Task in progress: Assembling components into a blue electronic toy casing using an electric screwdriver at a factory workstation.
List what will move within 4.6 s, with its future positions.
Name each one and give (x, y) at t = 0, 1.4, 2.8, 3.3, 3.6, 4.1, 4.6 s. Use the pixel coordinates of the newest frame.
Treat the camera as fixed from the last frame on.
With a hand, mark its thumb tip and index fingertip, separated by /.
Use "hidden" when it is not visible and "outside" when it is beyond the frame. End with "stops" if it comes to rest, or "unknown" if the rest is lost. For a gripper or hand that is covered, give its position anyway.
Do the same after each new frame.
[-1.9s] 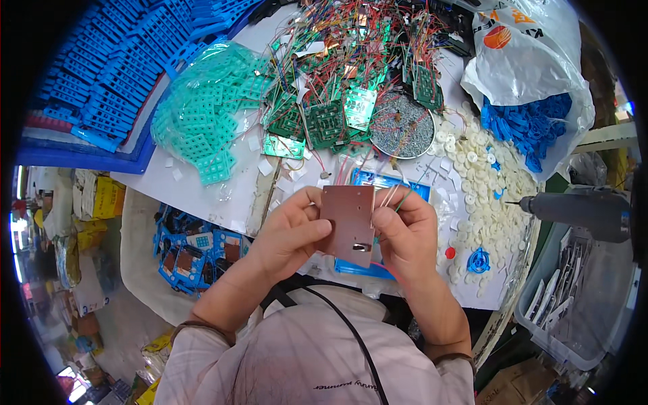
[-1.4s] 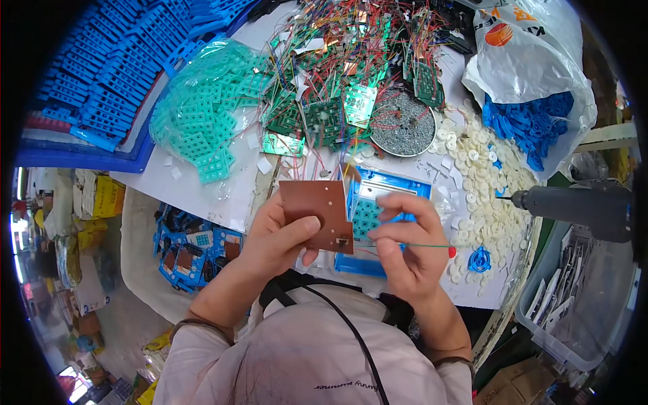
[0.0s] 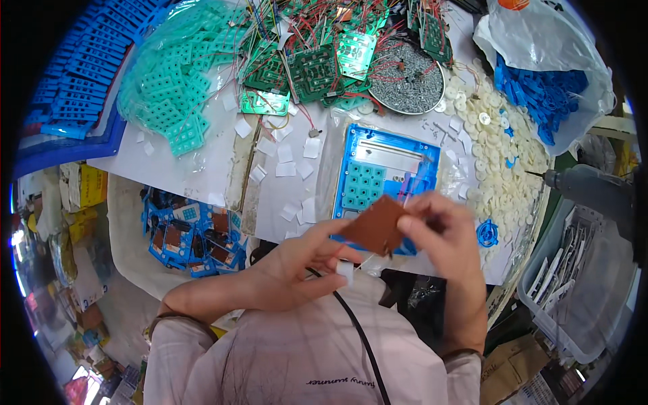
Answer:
brown circuit board with wires: (376, 226) (374, 184) (372, 183) (370, 187) (370, 188) (374, 183) (373, 182)
small wired panel with white adhesive backing: (345, 272) (355, 238) stops
left hand: (335, 282)/(351, 222) (343, 250)/(357, 211) (341, 229)/(358, 206) (419, 74)/(411, 70) (406, 114)/(405, 106) (340, 221)/(353, 208) (340, 218)/(351, 207)
right hand: (401, 223)/(401, 217) (376, 234)/(393, 174) (385, 243)/(381, 205) (378, 258)/(382, 211) (374, 267)/(376, 217) (372, 258)/(368, 211) (380, 258)/(374, 214)

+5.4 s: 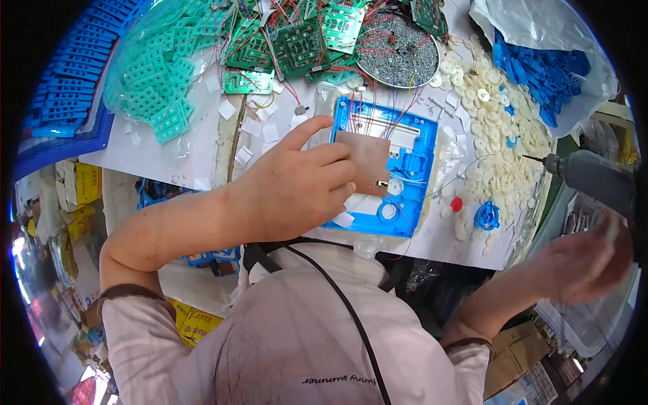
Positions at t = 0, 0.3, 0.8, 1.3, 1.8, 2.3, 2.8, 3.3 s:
grey electric screwdriver: (597, 179) (586, 156) (572, 160) (578, 169) (580, 164) (512, 274) (489, 274) (467, 260)
left hand: (327, 209)/(345, 189) (335, 198)/(343, 181) (394, 34)/(385, 35) (407, 53)/(406, 53) (433, 40)/(422, 26) (358, 210)/(365, 200) (350, 209)/(339, 199) (340, 206)/(329, 195)
right hand: (604, 234)/(628, 210) (608, 160)/(593, 110) (584, 161)/(572, 105) (567, 160)/(556, 108) (553, 146)/(560, 101) (500, 342)/(536, 281) (429, 324)/(480, 270) (363, 241)/(398, 215)

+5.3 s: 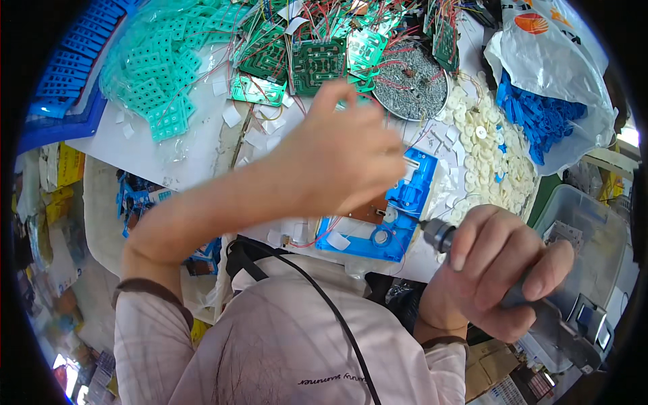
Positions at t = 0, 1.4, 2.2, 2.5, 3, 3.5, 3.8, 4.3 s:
grey electric screwdriver: (516, 289) (553, 203) (581, 243) stops
small wired panel with white adhesive backing: (338, 241) (342, 243) (363, 218) (362, 215) (360, 210) (359, 206) (360, 208) (365, 218)
left hand: (389, 170)/(399, 164) (328, 258)/(337, 235) (350, 218)/(351, 209) (346, 213)/(351, 201) (347, 211)/(349, 204) (343, 204)/(346, 198) (345, 207)/(349, 202) (351, 219)/(353, 215)
right hand: (508, 337)/(530, 279) (541, 228)/(585, 146) (372, 221)/(368, 206) (363, 219)/(367, 209) (365, 210)/(372, 206) (367, 209)/(373, 205) (367, 209)/(373, 205) (368, 223)/(372, 211)

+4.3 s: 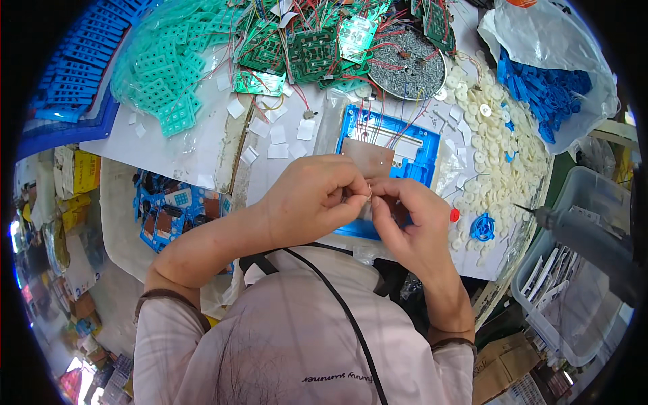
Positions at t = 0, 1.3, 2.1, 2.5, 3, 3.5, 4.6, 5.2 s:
small wired panel with white adhesive backing: (369, 197) (355, 212) (358, 209) (355, 208) hidden hidden (350, 205) hidden
left hand: (356, 200)/(357, 195) (366, 192)/(361, 191) (350, 210)/(351, 198) (348, 209)/(343, 195) (347, 207)/(346, 199) (347, 208)/(344, 200) (342, 184)/(340, 195) (361, 201)/(360, 213)
right hand: (374, 204)/(377, 191) (368, 227)/(366, 216) (361, 217)/(362, 216) (358, 214)/(365, 217) (352, 209)/(368, 213) (355, 235)/(358, 210) (364, 246)/(348, 206) (358, 249)/(358, 213)

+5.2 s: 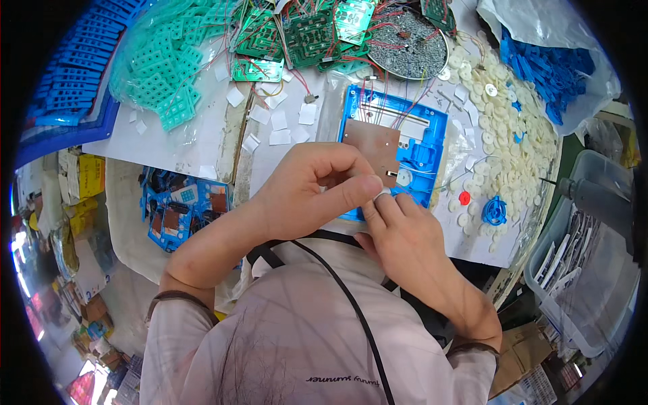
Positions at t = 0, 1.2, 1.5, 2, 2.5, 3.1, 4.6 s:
left hand: (365, 181)/(365, 195) (333, 222)/(356, 200) (341, 228)/(366, 206) (369, 243)/(398, 225) (376, 244)/(390, 230) (366, 198)/(377, 184) (375, 99)/(376, 92)
right hand: (366, 235)/(364, 197) (406, 230)/(413, 230) (404, 228)/(419, 231) (413, 230)/(415, 225) (413, 223)/(418, 219) (387, 137)/(394, 137) (422, 149)/(429, 143)

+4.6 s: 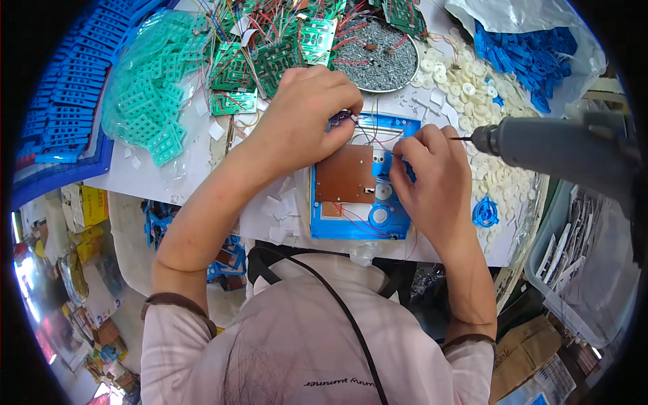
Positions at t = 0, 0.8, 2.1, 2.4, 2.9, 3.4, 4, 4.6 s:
left hand: (349, 120)/(348, 112) (372, 140)/(374, 130) (375, 153)/(373, 149) (372, 163)/(372, 155) (370, 165)/(369, 151) (367, 148)/(370, 139) (372, 141)/(368, 138) (371, 141)/(371, 137)
right hand: (401, 163)/(406, 157) (388, 161)/(388, 156) (398, 196)/(397, 186) (396, 192)/(394, 185) (396, 194)/(397, 187) (397, 180)/(401, 176) (388, 163)/(391, 154) (403, 188)/(392, 169)

